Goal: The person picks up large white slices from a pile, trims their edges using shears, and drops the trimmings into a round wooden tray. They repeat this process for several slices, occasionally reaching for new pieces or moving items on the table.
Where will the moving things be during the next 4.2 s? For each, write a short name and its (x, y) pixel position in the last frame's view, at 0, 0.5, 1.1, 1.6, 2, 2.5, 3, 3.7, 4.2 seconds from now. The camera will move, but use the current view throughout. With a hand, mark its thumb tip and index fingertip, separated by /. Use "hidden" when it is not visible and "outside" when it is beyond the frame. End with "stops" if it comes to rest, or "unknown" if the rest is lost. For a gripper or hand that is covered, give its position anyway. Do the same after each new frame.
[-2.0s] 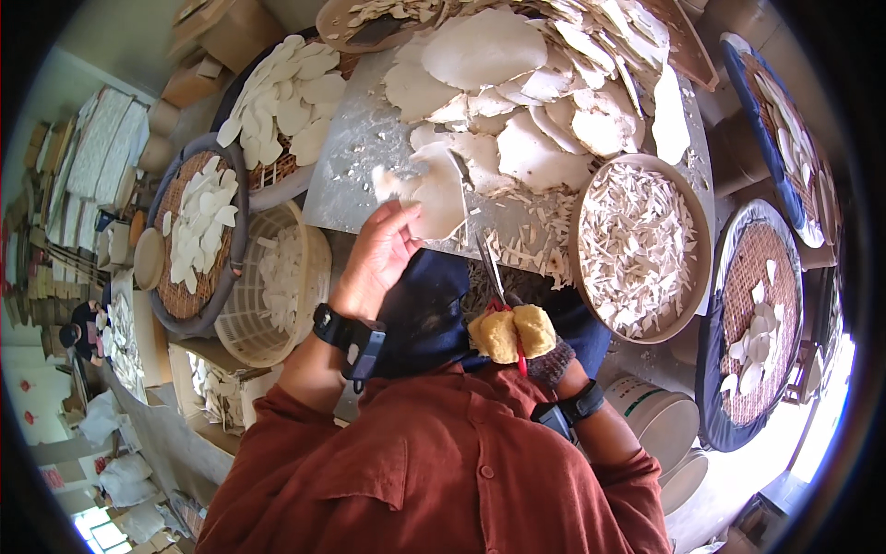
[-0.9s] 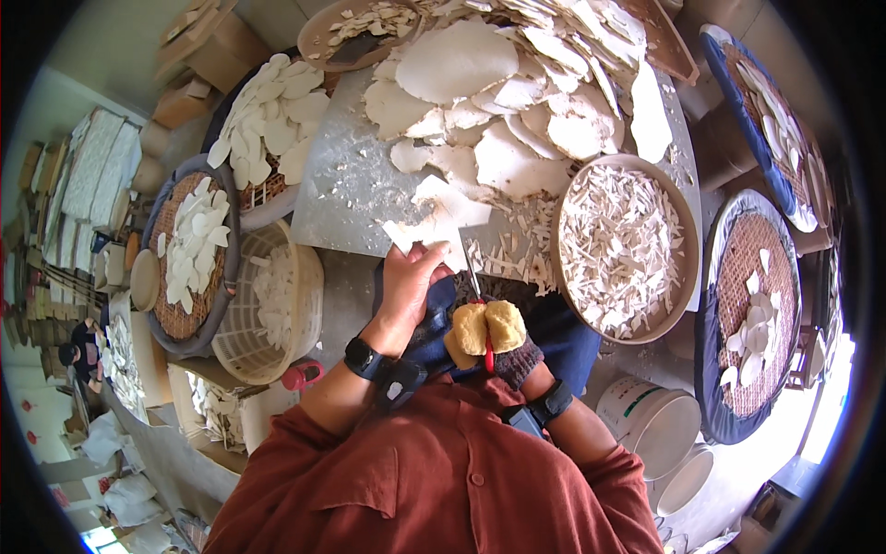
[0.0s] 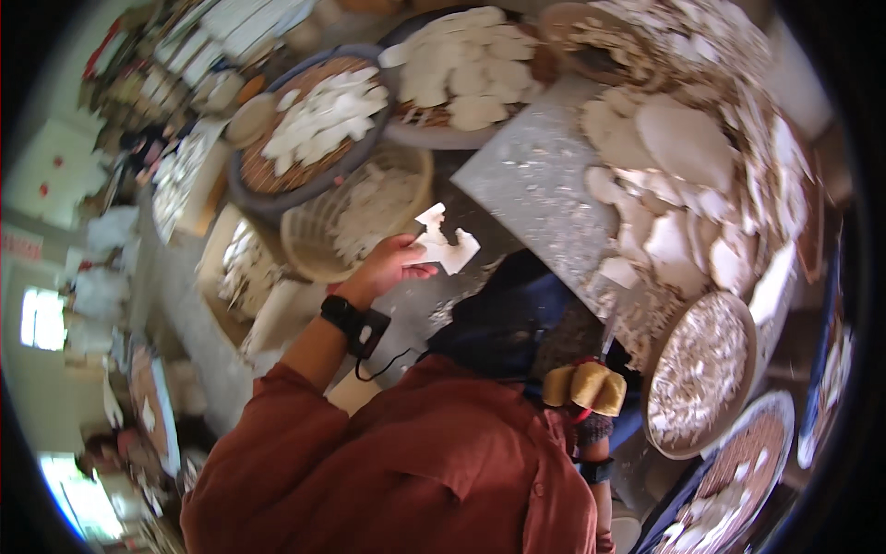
shears with yellow padded handles: (599, 360) (600, 361) (577, 380) (602, 351) (608, 371) (616, 386) (585, 380) (583, 385) (586, 388)
small angular white piece: (619, 271) (619, 271) (620, 271) (618, 307) (632, 334) (648, 342) hidden hidden hidden
large broad white slice: (671, 252) (671, 252) (671, 252) (671, 252) (671, 252) (671, 252) (671, 252) (671, 252) (650, 221)
left hand: (424, 246)/(432, 246) (323, 222)/(330, 222) (605, 263)/(602, 252) (606, 294)/(615, 285) (622, 321)/(633, 306) (643, 332)/(651, 323) (455, 183)/(461, 168) (642, 230)/(637, 232) (641, 254)/(647, 246)
right hand: (585, 389)/(578, 375) (576, 399)/(575, 388) (558, 399)/(566, 384) (600, 363)/(589, 354) (581, 387)/(585, 374) (576, 404)/(590, 389) (554, 401)/(566, 388) (567, 399)/(575, 388) (569, 406)/(574, 390)

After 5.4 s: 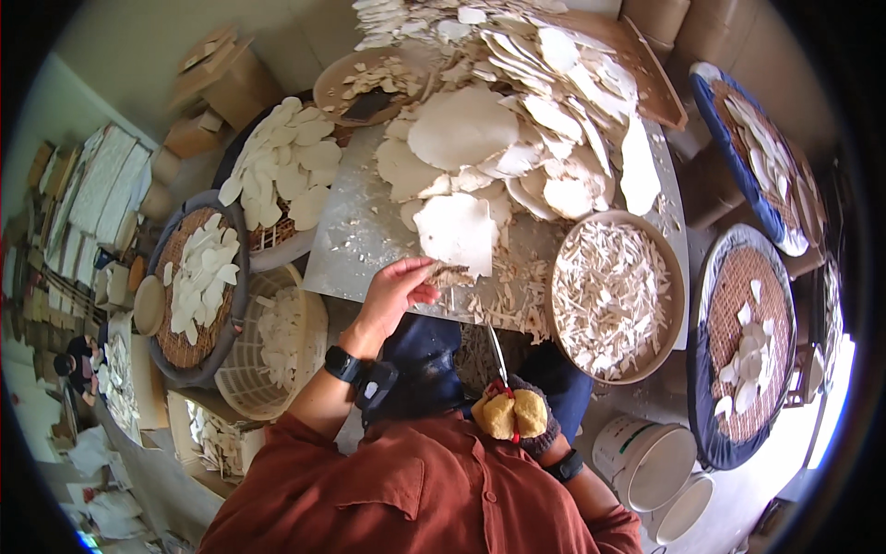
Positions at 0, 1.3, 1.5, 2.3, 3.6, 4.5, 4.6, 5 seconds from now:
shears with yellow padded handles: (505, 385) (515, 389) (514, 388) (513, 384) (516, 370) (517, 357) (512, 358) (519, 354)
rounded white slice: (569, 195) (569, 195) (569, 195) (473, 233) (444, 238) stops
small rough white chunk: hidden hidden hidden hidden (448, 245) (446, 283) (444, 284) (387, 321)
left hand: (423, 270)/(433, 265) (514, 294)/(514, 292) (538, 203)/(535, 195) (450, 223)/(443, 235) (439, 244)/(437, 235) (431, 288)/(434, 274) (430, 289)/(432, 275) (370, 328)/(376, 321)
right hand: (490, 411)/(490, 391) (504, 410)/(503, 397) (505, 405)/(502, 393) (503, 407)/(502, 394) (499, 406)/(503, 388) (501, 394)/(502, 368) (503, 391)/(500, 369) (529, 365)/(514, 362)

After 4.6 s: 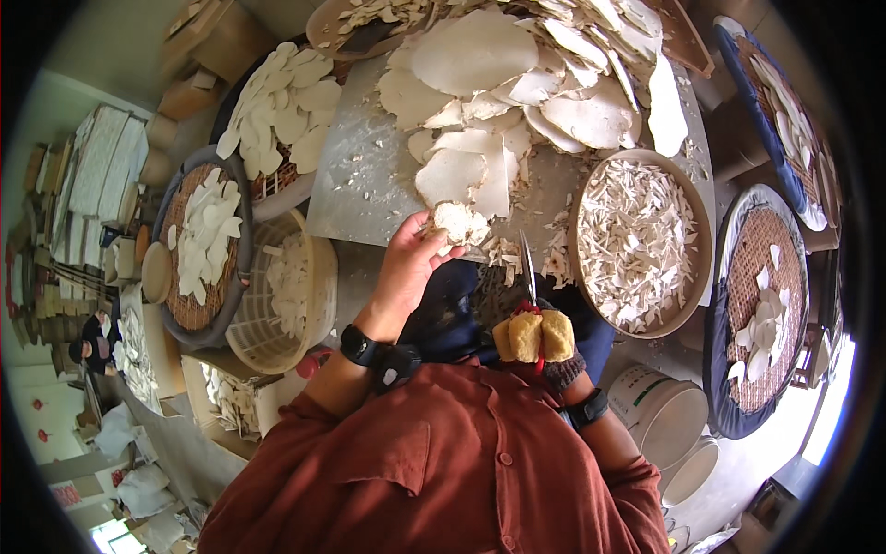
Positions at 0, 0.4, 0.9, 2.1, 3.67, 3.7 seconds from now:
shears with yellow padded handles: (533, 305) (540, 300) (522, 303) (540, 308) (513, 290) (514, 289)
rounded white slice: (450, 177) (450, 177) (450, 177) (445, 201) (470, 232) (471, 231)
small rough white chunk: (460, 223) (398, 264) hidden hidden hidden hidden
left hand: (444, 229)/(446, 213) (379, 273)/(386, 265) (234, 384)/(243, 377) (423, 198)/(426, 186) (471, 236)/(446, 200) (472, 234)/(448, 197)
right hand: (523, 341)/(520, 315) (551, 312)/(535, 308) (526, 325)/(515, 319) (543, 326)/(529, 316) (489, 323)/(484, 307) (489, 322)/(484, 305)

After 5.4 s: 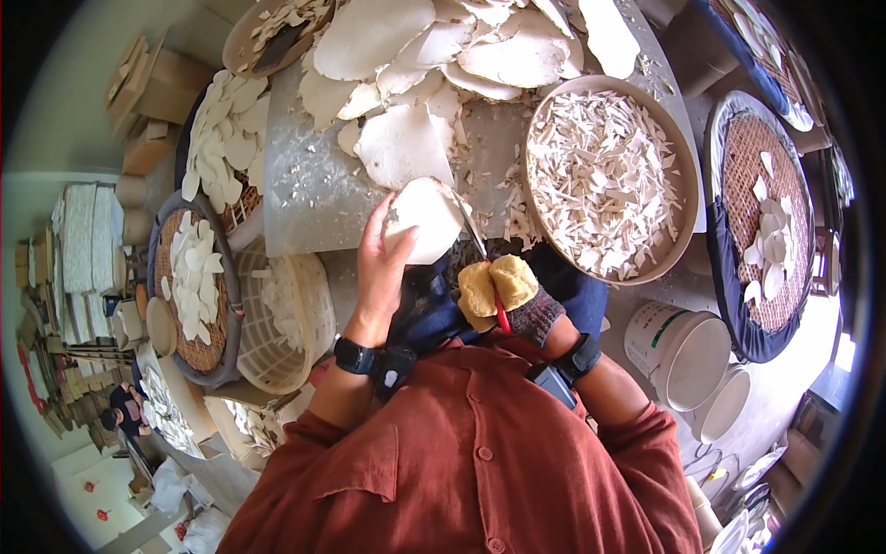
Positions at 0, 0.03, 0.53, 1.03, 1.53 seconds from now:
rounded white slice: (424, 220) (423, 221) (427, 223) (432, 234) (438, 245)
left hand: (416, 232)/(396, 195) (415, 230)/(395, 196) (418, 230)/(413, 194) (424, 241)/(421, 199) (429, 246)/(435, 199)

